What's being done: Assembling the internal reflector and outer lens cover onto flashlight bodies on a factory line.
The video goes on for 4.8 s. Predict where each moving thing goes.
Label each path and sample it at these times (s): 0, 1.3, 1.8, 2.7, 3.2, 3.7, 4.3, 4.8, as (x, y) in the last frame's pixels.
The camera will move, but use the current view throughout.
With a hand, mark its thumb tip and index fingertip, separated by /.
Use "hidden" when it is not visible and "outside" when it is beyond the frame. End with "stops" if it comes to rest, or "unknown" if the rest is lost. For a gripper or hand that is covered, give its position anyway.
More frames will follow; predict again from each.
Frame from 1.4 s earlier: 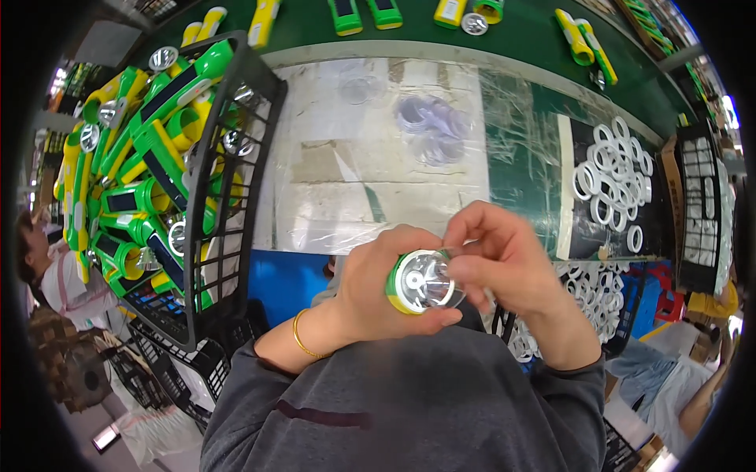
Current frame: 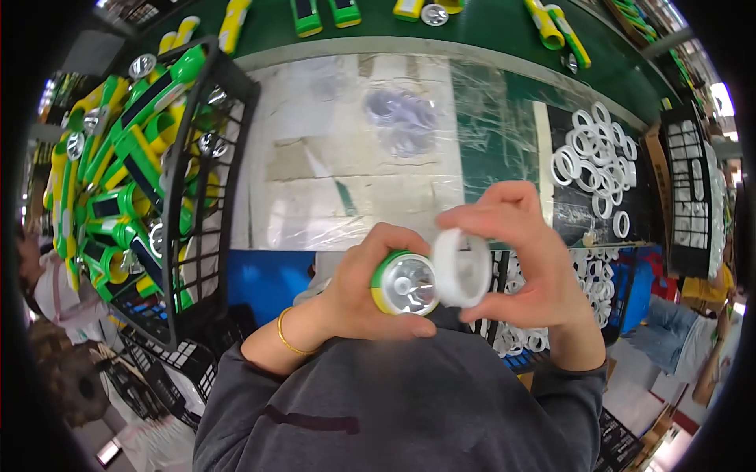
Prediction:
green and yellow flashlight: (398, 286) (369, 215) (416, 156) (405, 180) (419, 227) (410, 194) (439, 199) (416, 151)
white plastic lens ring: (462, 268) (404, 173) (411, 141) (420, 92) (452, 151) (456, 149) (462, 147) (438, 125)
left hand: (430, 337)/(418, 246) (427, 209)/(355, 96) (450, 193)/(438, 176) (451, 173)/(456, 146) (462, 202)/(461, 169) (461, 182)/(463, 166) (461, 214)/(459, 184) (433, 172)/(429, 133)
right hand: (468, 314)/(468, 230) (395, 184)/(411, 147) (420, 153)/(431, 139) (493, 69)/(452, 71) (435, 185)/(441, 157) (432, 109)/(443, 100) (422, 194)/(452, 170) (427, 112)/(454, 105)

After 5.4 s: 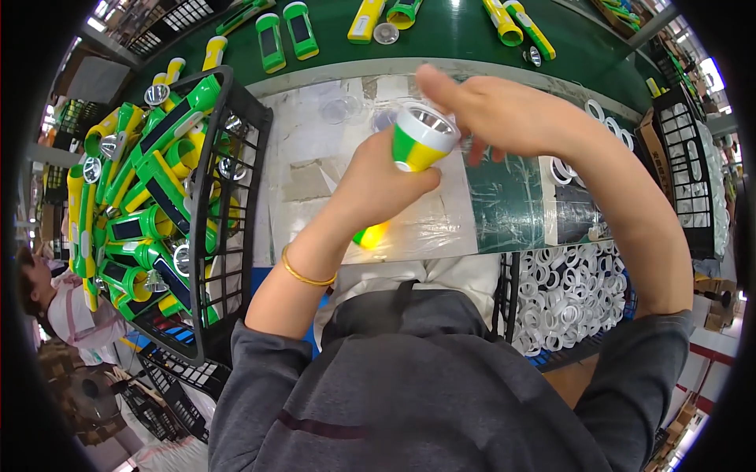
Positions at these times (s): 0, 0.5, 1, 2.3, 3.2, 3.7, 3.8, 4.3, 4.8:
green and yellow flashlight: (399, 177) (416, 202) (414, 180) (428, 77) (408, 15) stops
green and yellow flashlight: (404, 12) (404, 12) (404, 12) (404, 12) outside (314, 247) (345, 267) (432, 292) (504, 318)
green and yellow flashlight: (502, 21) (502, 21) (502, 21) (502, 21) (482, 9) (538, 131) stops
white plastic lens ring: (428, 124) (428, 129) (410, 102) (423, 23) outside stops
silver reflector cup: (386, 33) (386, 33) (386, 33) (386, 33) (383, 69) (379, 330) (366, 353) (504, 308) hidden
left hand: (425, 168)/(415, 137) (449, 191)/(454, 175) (418, 143)/(431, 130) (401, 55)/(406, 55) (316, 25)/(333, 19) (425, 238)/(394, 174) (430, 271)/(406, 185) (419, 330)/(432, 257) (463, 331)/(481, 265)
right hand: (419, 99)/(442, 139) (448, 70)/(434, 128) (408, 254)/(409, 231) (430, 124)/(425, 126) (476, 36)/(488, 23) (449, 255)/(475, 146) (433, 299)/(430, 170) (426, 306)/(398, 266) (474, 241)/(445, 215)

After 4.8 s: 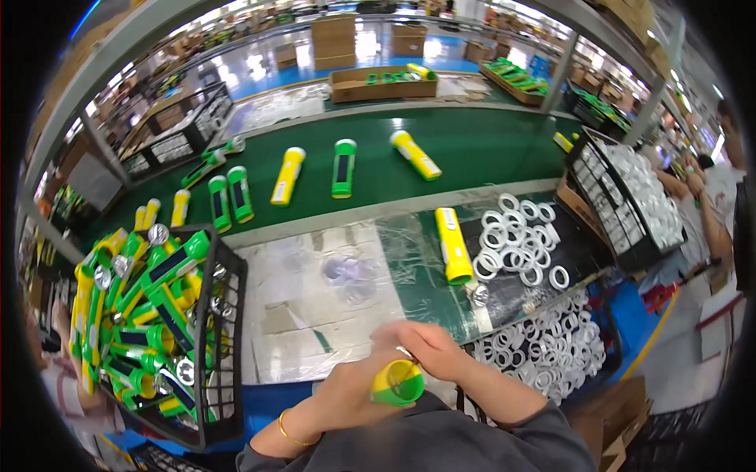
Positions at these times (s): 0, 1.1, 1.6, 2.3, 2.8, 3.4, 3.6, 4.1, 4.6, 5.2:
green and yellow flashlight: (397, 382) (370, 361) (350, 367) (318, 363) (371, 369) (375, 363) (369, 361) (345, 362) (345, 362) (346, 371)
white plastic lens ring: (487, 267) (487, 267) (487, 267) (487, 267) (487, 267) (487, 267) (484, 264) (456, 278) (419, 311) (351, 363)
clear plastic lens: hidden hidden hidden hidden (384, 374) (370, 374) (364, 370) (351, 372) (359, 369) (381, 366)
silver reflector cup: hidden (384, 358) (362, 365) (323, 362) (379, 370) (375, 367) (369, 363) (349, 365) (352, 365) hidden
left hand: (406, 410)/(404, 360) (390, 396)/(375, 340) (384, 394)/(371, 347) (352, 386)/(336, 347) (405, 395)/(386, 350) (389, 393)/(371, 350) (380, 389)/(363, 350) (370, 392)/(354, 349) (374, 392)/(360, 348) (394, 374)/(345, 310)
right hand: (396, 345)/(374, 332) (393, 380)/(378, 369) (381, 389)/(361, 374) (385, 262)/(386, 256) (387, 367)/(389, 351) (482, 301)/(492, 273) (489, 275)/(493, 262) (470, 271)/(466, 267) (427, 330)/(417, 297) (381, 396)/(364, 353)

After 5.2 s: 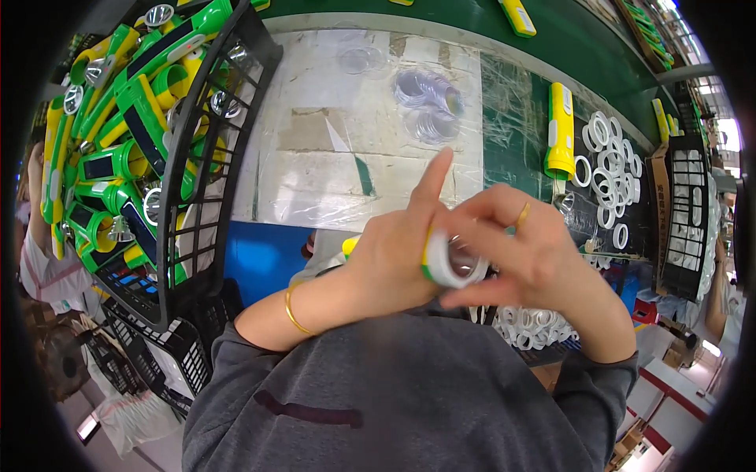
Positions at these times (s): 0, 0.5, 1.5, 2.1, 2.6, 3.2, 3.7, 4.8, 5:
green and yellow flashlight: (419, 254) (386, 192) (441, 229) (416, 153) (409, 157) (434, 181) (517, 91) (533, 14) (533, 14)
green and yellow flashlight: (560, 131) (560, 131) (560, 131) (560, 131) (560, 131) (560, 131) (560, 131) (541, 224) (478, 216)
white plastic lens ring: (455, 256) (472, 225) (498, 173) (494, 161) (492, 154) (478, 104) (533, 28) outside outside
silver reflector cup: (564, 203) (564, 203) (564, 203) (564, 203) (564, 203) (564, 203) (564, 203) (506, 168) (502, 188)
left hand: (461, 266)/(439, 150) (456, 193)/(451, 97) (476, 241)/(478, 216) (447, 153)/(448, 131) (441, 161)/(446, 133) (478, 174)/(473, 158) (514, 163)/(483, 61) (521, 256)/(531, 191) (472, 267)/(465, 173)
right hand: (447, 303)/(450, 229) (449, 164)/(468, 143) (486, 192)/(488, 156) (464, 121)/(485, 115) (494, 94)/(480, 128) (548, 89)/(487, 99) (492, 139)/(479, 118) (557, 189)/(542, 166) (543, 219)/(541, 198)

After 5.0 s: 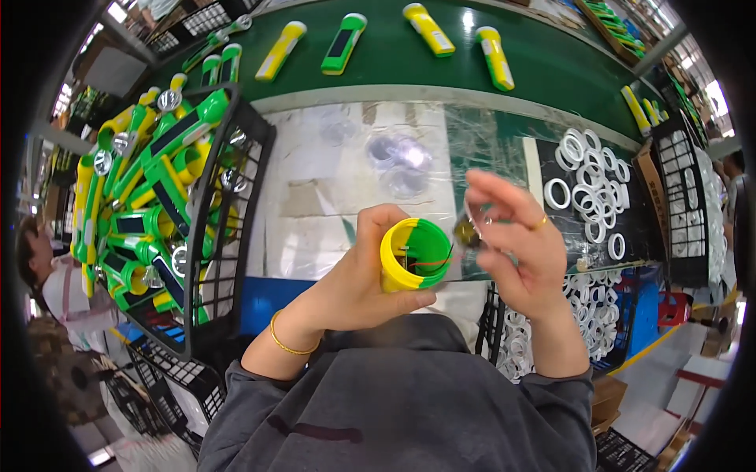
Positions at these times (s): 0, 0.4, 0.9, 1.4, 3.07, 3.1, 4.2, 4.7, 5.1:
green and yellow flashlight: (415, 255) (389, 288) (382, 284) (375, 298) (386, 264) (388, 265) (392, 272) (379, 285) (397, 289)
white plastic lens ring: (558, 194) (558, 194) (558, 194) (558, 194) (558, 194) (558, 194) (507, 197) (396, 283) (402, 294)
clear plastic lens: hidden hidden hidden hidden (404, 263) (406, 265) (408, 273) (411, 286) hidden
silver reflector cup: (471, 227) (409, 287) (403, 284) (393, 299) (401, 263) (403, 265) (405, 272) hidden hidden
left hand: (430, 299)/(412, 221) (411, 334)/(414, 241) (410, 333)/(413, 249) (400, 325)/(411, 262) (421, 298)/(404, 226) (423, 301)/(407, 229) (413, 310)/(414, 239) (400, 336)/(403, 234) (433, 324)/(435, 265)
right hand: (478, 248)/(475, 230) (424, 314)/(407, 259) (406, 328)/(398, 288) (408, 327)/(395, 288) (412, 257)/(418, 234) (414, 258)/(421, 234) (513, 228)/(513, 174) (417, 323)/(375, 268) (426, 315)/(379, 273)

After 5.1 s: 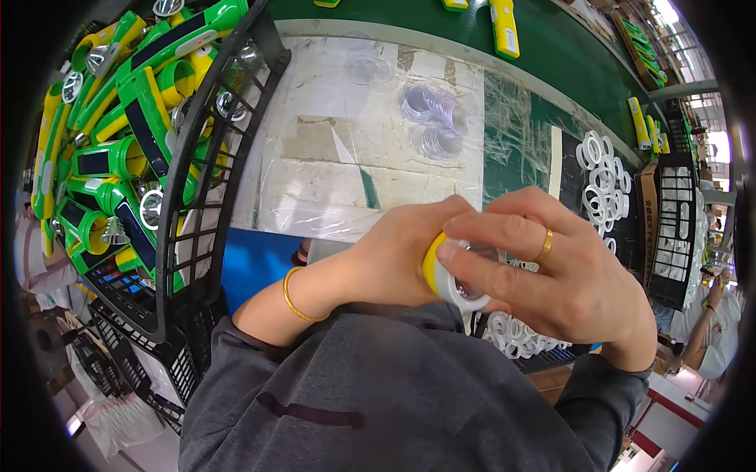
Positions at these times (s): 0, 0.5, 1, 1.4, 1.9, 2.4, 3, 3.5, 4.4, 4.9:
green and yellow flashlight: (437, 264) (452, 279) (434, 193) (487, 196) (469, 223) (480, 222) (538, 121) (522, 60) (521, 20) (521, 20)
green and yellow flashlight: (144, 120) (144, 120) (144, 120) (144, 120) (144, 120) (144, 120) (144, 120) (123, 138) (91, 170) (442, 247)
white plastic lens ring: (463, 276) (495, 300) (515, 205) (517, 203) (532, 169) (518, 152) (564, 89) (521, 8) outside outside
clear plastic lens: hidden hidden hidden hidden (505, 144) (467, 134) (521, 95) hidden hidden hidden
silver reflector cup: hidden hidden hidden hidden hidden hidden hidden hidden (156, 177) (521, 219)
left hand: (471, 306)/(482, 243) (466, 308)/(506, 258) (479, 196)/(474, 154) (492, 233)/(507, 188) (494, 221)/(503, 203) (476, 206)/(496, 179) (522, 164)/(488, 76) (430, 208)/(429, 138) (110, 184)/(95, 154) (459, 303)/(449, 213)
right hand: (486, 302)/(458, 254) (500, 283)/(478, 259) (465, 240)/(496, 134) (471, 207)/(483, 147) (544, 129)/(492, 92) (513, 100)/(476, 127) (519, 198)/(439, 163) (545, 84)/(504, 93) (448, 240)/(447, 206) (521, 244)/(523, 170)

